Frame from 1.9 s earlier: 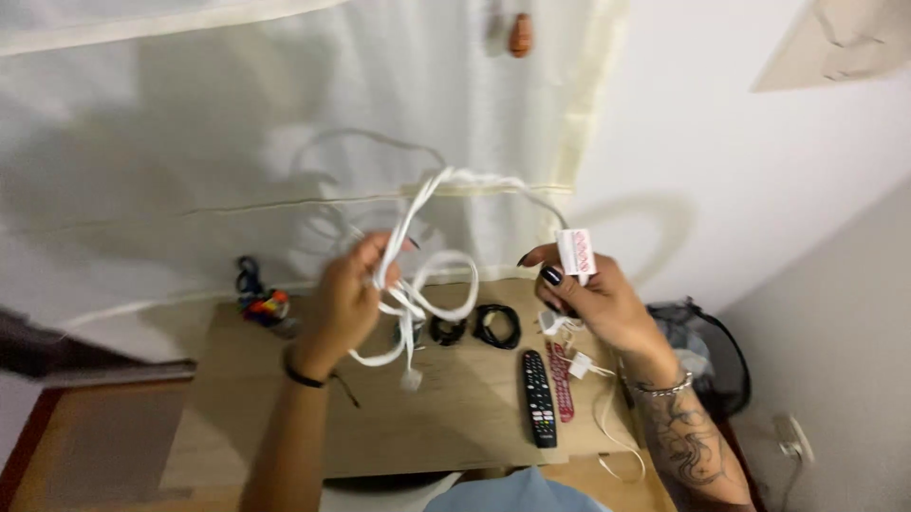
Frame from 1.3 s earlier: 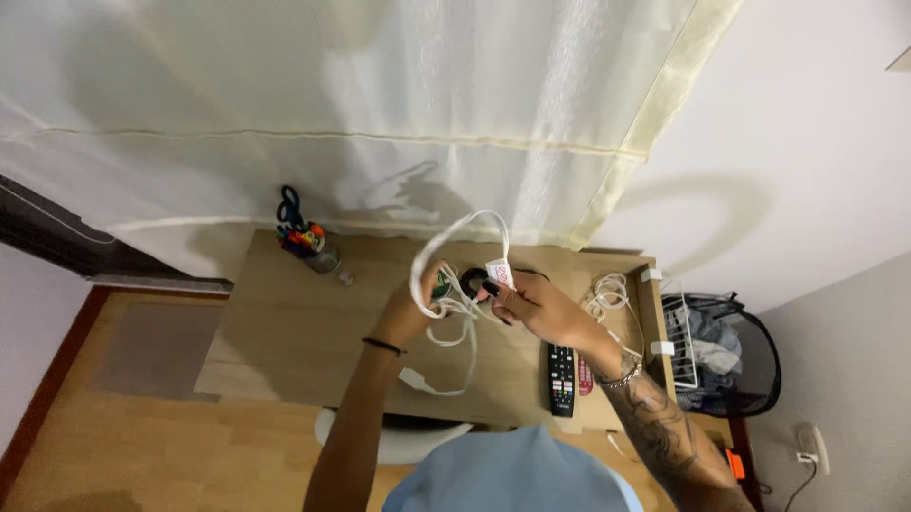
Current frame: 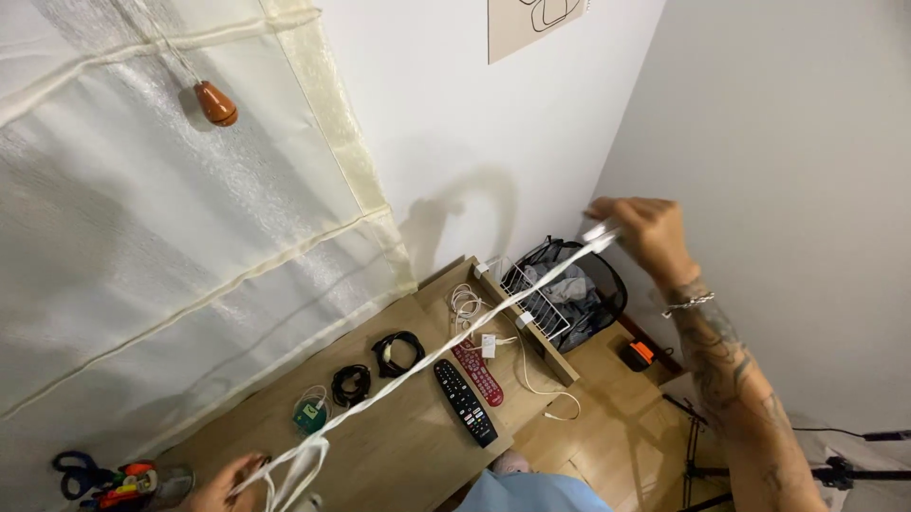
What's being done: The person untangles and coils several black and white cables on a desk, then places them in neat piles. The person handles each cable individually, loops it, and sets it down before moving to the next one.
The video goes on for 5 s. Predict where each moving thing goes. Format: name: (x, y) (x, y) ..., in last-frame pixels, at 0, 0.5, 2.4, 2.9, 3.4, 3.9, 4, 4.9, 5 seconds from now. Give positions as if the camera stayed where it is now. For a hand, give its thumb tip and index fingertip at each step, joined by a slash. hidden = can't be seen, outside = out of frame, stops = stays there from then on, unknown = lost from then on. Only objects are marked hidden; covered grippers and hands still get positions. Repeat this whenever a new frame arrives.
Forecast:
white extension cord: (406, 375) (361, 434) (308, 378) (353, 333) (340, 343) (343, 405) (349, 406) (361, 409) (365, 414)
left hand: (266, 487)/(274, 442) outside/(138, 501) outside (124, 501)/(128, 486) (170, 460)/(186, 455) (305, 425)/(307, 421) (321, 428)/(322, 422) (309, 407)/(310, 378) (336, 418)/(326, 374)
right hand: (587, 218)/(590, 214) (665, 156)/(660, 146) unknown

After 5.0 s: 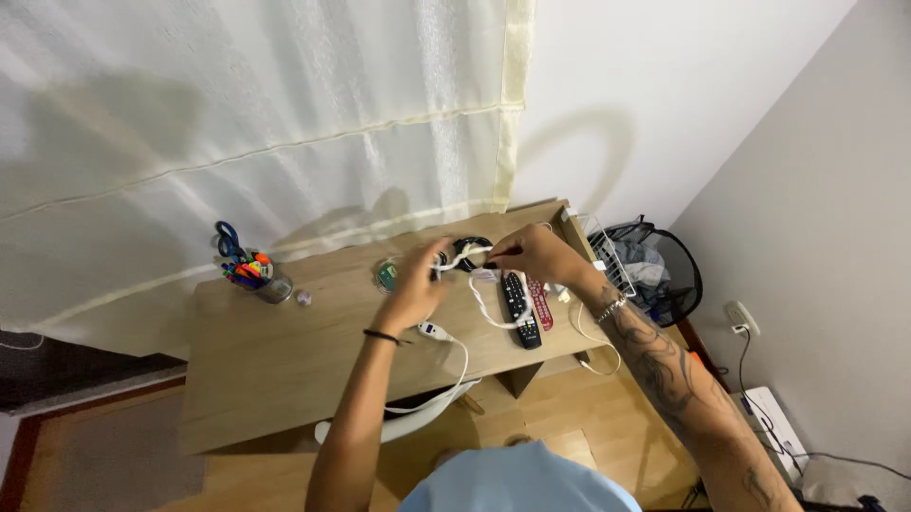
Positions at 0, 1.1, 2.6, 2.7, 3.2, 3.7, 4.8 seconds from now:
white extension cord: (467, 287) (479, 331) (504, 302) (535, 275) (543, 218) (549, 242) (571, 175)
left hand: (440, 281)/(448, 242) (485, 362)/(470, 363) (461, 233)/(482, 209) (501, 243)/(515, 239) (483, 301)/(514, 288) (499, 260)/(506, 253) (497, 279)/(509, 264)
right hand: (493, 266)/(486, 260) (496, 244)/(478, 251) (568, 268)/(462, 325) (613, 235)/(467, 251) (574, 211)/(535, 132) (652, 203)/(491, 178) (645, 154)/(566, 85)

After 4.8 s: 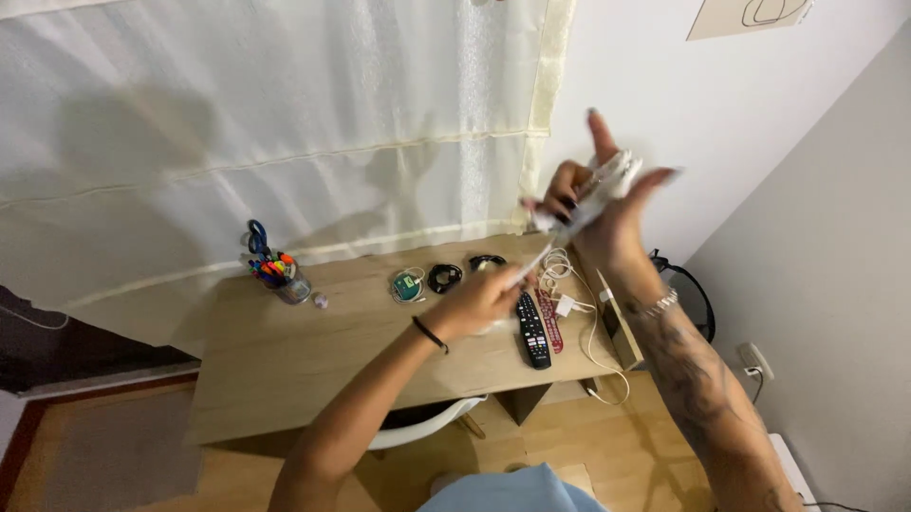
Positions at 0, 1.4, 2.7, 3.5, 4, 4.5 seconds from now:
white extension cord: (598, 196) (504, 290) (508, 248) (522, 324) (525, 297) (512, 262)
left hand: (518, 292)/(530, 279) (488, 251)/(504, 243) (503, 235)/(505, 205) (527, 303)/(534, 254) (517, 280)/(506, 222) (490, 246)/(498, 242)
right hand: (671, 179)/(598, 113) (509, 339)/(463, 327) (504, 276)/(495, 257) (555, 246)/(549, 238) (539, 263)/(521, 282) (509, 301)/(515, 229)

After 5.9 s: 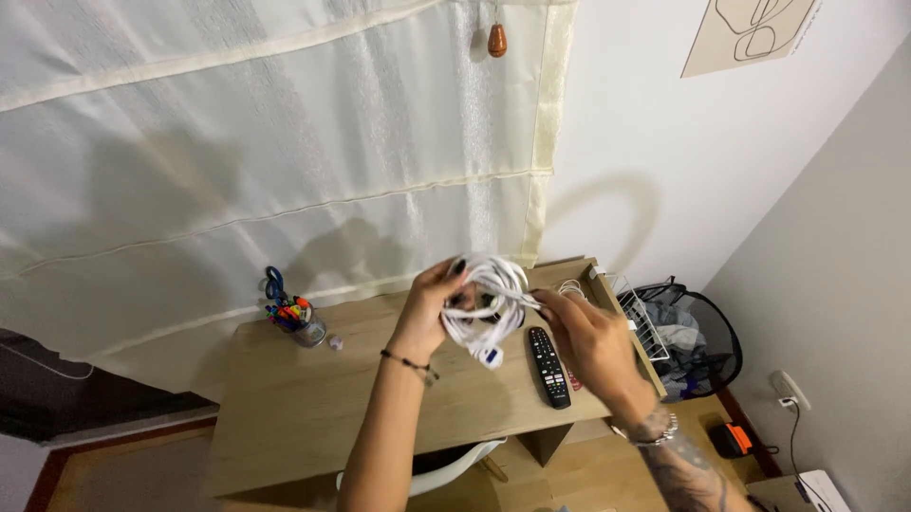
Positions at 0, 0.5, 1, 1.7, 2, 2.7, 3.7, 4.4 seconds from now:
white extension cord: (485, 303) (508, 308) (500, 295) (508, 304) (519, 297) (495, 289) (513, 335) (518, 324)
left hand: (468, 269)/(474, 259) (498, 357)/(500, 270) (479, 333)/(469, 253) (485, 330)/(467, 251) (514, 331)/(503, 294) (479, 284)/(471, 255) (474, 306)/(490, 295) (478, 290)/(485, 271)
right hand: (549, 312)/(538, 296) (557, 292)/(552, 281) (543, 311)/(534, 268) (516, 303)/(530, 272) (532, 286)/(544, 274) (502, 319)/(517, 334) (526, 313)/(522, 314) (542, 305)/(525, 312)

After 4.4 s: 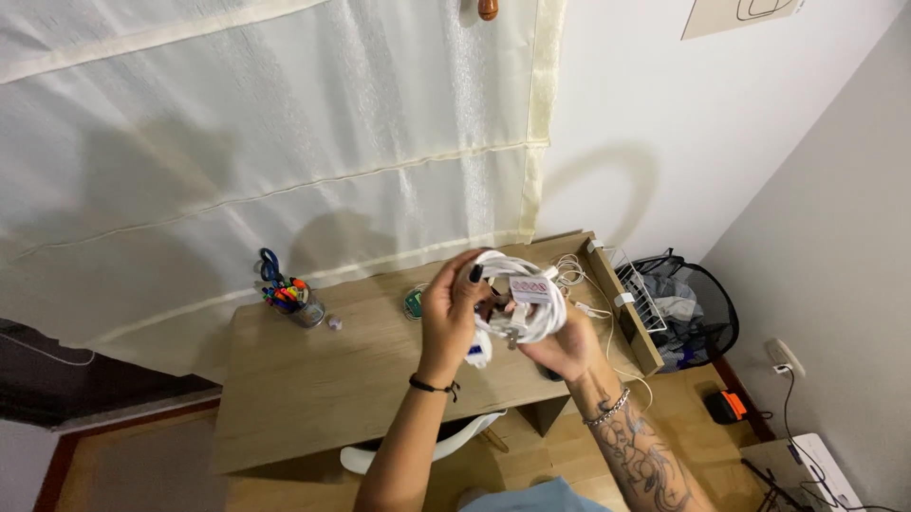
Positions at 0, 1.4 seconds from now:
white extension cord: (517, 299) (497, 288)
right hand: (541, 279)/(524, 287) (496, 309)/(495, 274)

